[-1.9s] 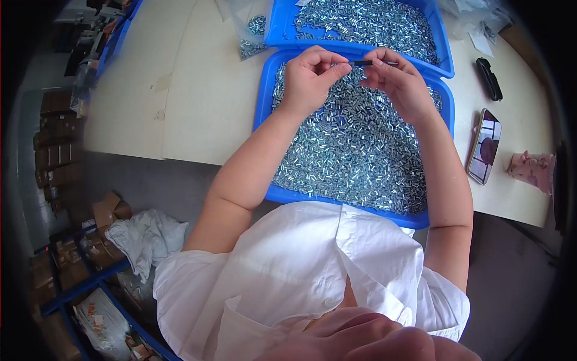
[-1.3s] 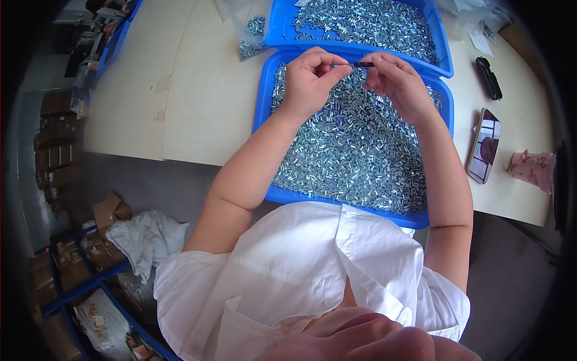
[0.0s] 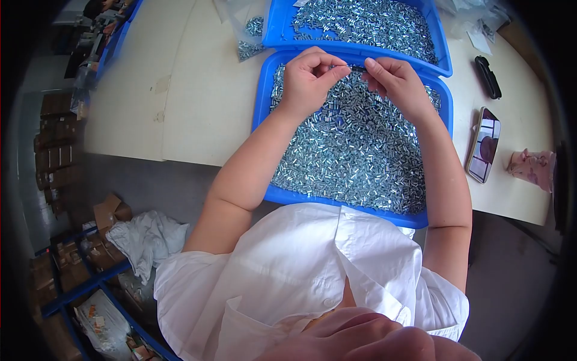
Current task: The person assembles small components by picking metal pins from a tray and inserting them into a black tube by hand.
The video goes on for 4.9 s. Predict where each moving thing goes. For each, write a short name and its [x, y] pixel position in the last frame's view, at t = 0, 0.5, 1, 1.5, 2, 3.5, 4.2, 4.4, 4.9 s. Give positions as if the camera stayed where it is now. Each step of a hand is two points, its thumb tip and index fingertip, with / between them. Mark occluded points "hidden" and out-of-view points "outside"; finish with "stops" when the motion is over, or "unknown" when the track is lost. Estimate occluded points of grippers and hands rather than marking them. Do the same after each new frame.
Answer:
slim black tube tool: [362, 67] [372, 75] [373, 74] [375, 73] [373, 73] [378, 68] [367, 78] [357, 79] [354, 83]
left hand: [348, 71]/[344, 67] [352, 78]/[347, 73] [353, 81]/[346, 79] [352, 79]/[344, 76] [352, 77]/[345, 76] [359, 82]/[359, 71] [346, 80]/[338, 79] [346, 82]/[338, 81] [340, 85]/[339, 83]
right hand: [360, 71]/[364, 81] [361, 72]/[364, 77] [363, 79]/[365, 72] [365, 79]/[368, 70] [364, 80]/[368, 73] [357, 73]/[354, 73] [365, 78]/[365, 74] [363, 82]/[365, 78] [360, 87]/[360, 83]

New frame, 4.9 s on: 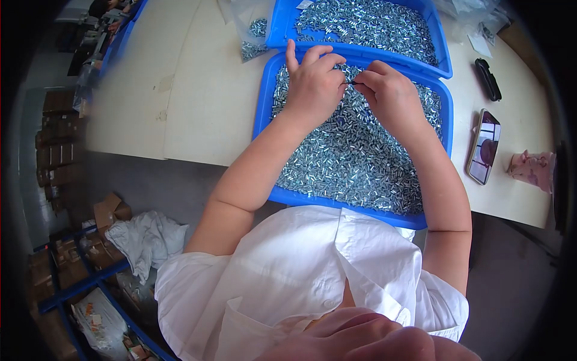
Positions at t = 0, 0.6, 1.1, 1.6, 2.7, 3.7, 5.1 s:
slim black tube tool: [355, 83] [351, 82] hidden hidden [371, 71] [373, 71] [428, 36]
left hand: [342, 85]/[341, 84] [344, 84]/[339, 84] [351, 77]/[338, 71] [347, 64]/[342, 67] [347, 72]/[343, 69] [345, 68]/[344, 64] [339, 25]/[334, 13]
right hand: [362, 87]/[362, 83] [361, 83]/[367, 83] [359, 76]/[366, 78] [361, 74]/[366, 73] [364, 74]/[366, 68] [367, 76]/[369, 67] [426, 42]/[426, 31]

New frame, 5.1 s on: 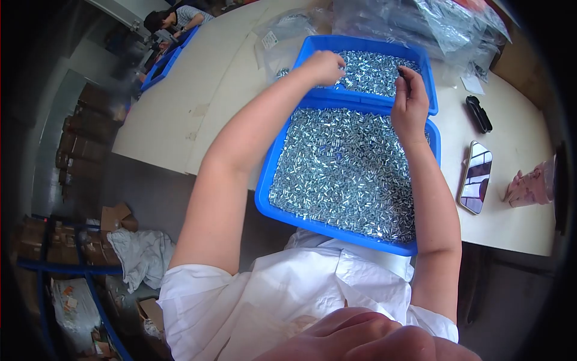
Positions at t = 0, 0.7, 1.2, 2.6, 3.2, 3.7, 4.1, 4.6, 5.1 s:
slim black tube tool: [401, 72] [410, 73] [402, 79] [363, 109] [364, 109] [367, 110] [354, 111] [363, 111] [355, 111]
left hand: [343, 75]/[341, 65] [391, 66]/[391, 66] [355, 52]/[361, 59] [344, 112]/[337, 107] stops
right hand: [400, 78]/[400, 69] [407, 75]/[408, 68] [399, 78]/[397, 70] [355, 110]/[358, 107] [353, 112]/[357, 108] [356, 114]/[361, 111] stops

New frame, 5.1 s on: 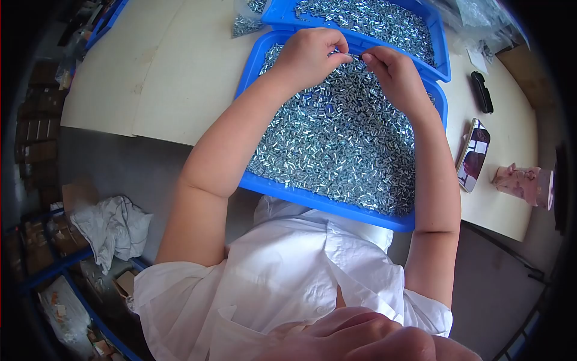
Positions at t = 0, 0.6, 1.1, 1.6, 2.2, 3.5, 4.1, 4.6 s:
slim black tube tool: [362, 57] [362, 59] [369, 58] [377, 57] [376, 56] [375, 41] [374, 42] [370, 45]
left hand: [351, 60]/[341, 50] [351, 62]/[343, 52] [353, 59]/[346, 55] [353, 59]/[348, 53] [353, 53]/[347, 49] [350, 38]/[351, 44] stops

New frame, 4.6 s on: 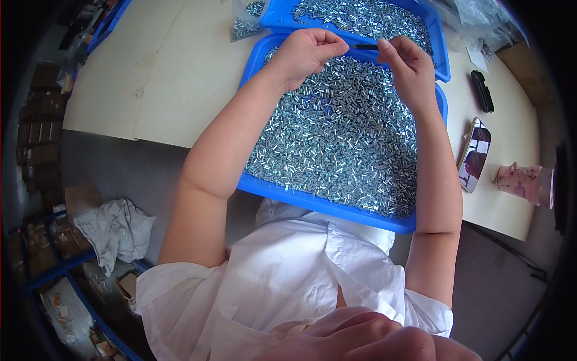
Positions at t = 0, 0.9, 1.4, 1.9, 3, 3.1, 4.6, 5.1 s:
left hand: [347, 44]/[347, 48] [344, 48]/[341, 41] [331, 33]/[336, 38] [328, 33]/[341, 39] [333, 32]/[337, 41] [333, 31]/[338, 43] [342, 43]/[338, 56] [344, 38]/[347, 54]
right hand: [378, 43]/[379, 48] [378, 39]/[373, 62] [379, 39]/[373, 49] [372, 43]/[370, 49] [367, 47]/[372, 45] [365, 48]/[371, 45] [368, 58]/[375, 53] [371, 45]/[370, 40]

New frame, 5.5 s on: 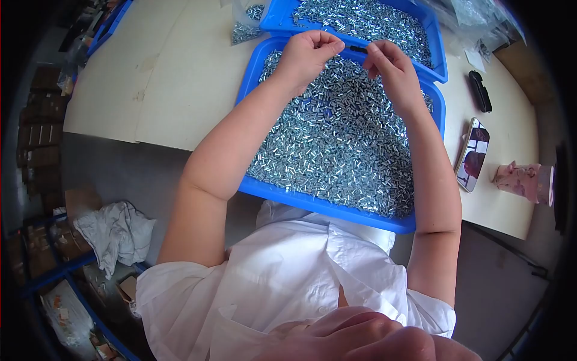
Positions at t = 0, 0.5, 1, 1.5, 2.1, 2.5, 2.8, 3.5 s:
slim black tube tool: [360, 50] [359, 49] [356, 48] [357, 50] [368, 56] [372, 55] [376, 58] [388, 50]
left hand: [344, 44]/[342, 45] [342, 39]/[341, 41] [342, 38]/[341, 42] [336, 34]/[341, 44] [341, 45]/[335, 51] [346, 55]/[341, 51] [349, 57]/[343, 54] outside
right hand: [368, 41]/[363, 57] [370, 45]/[363, 61] [364, 46]/[360, 65] [365, 50]/[360, 58] [360, 60]/[362, 54] [364, 57]/[364, 51] [363, 59]/[365, 52] [377, 53]/[380, 45]

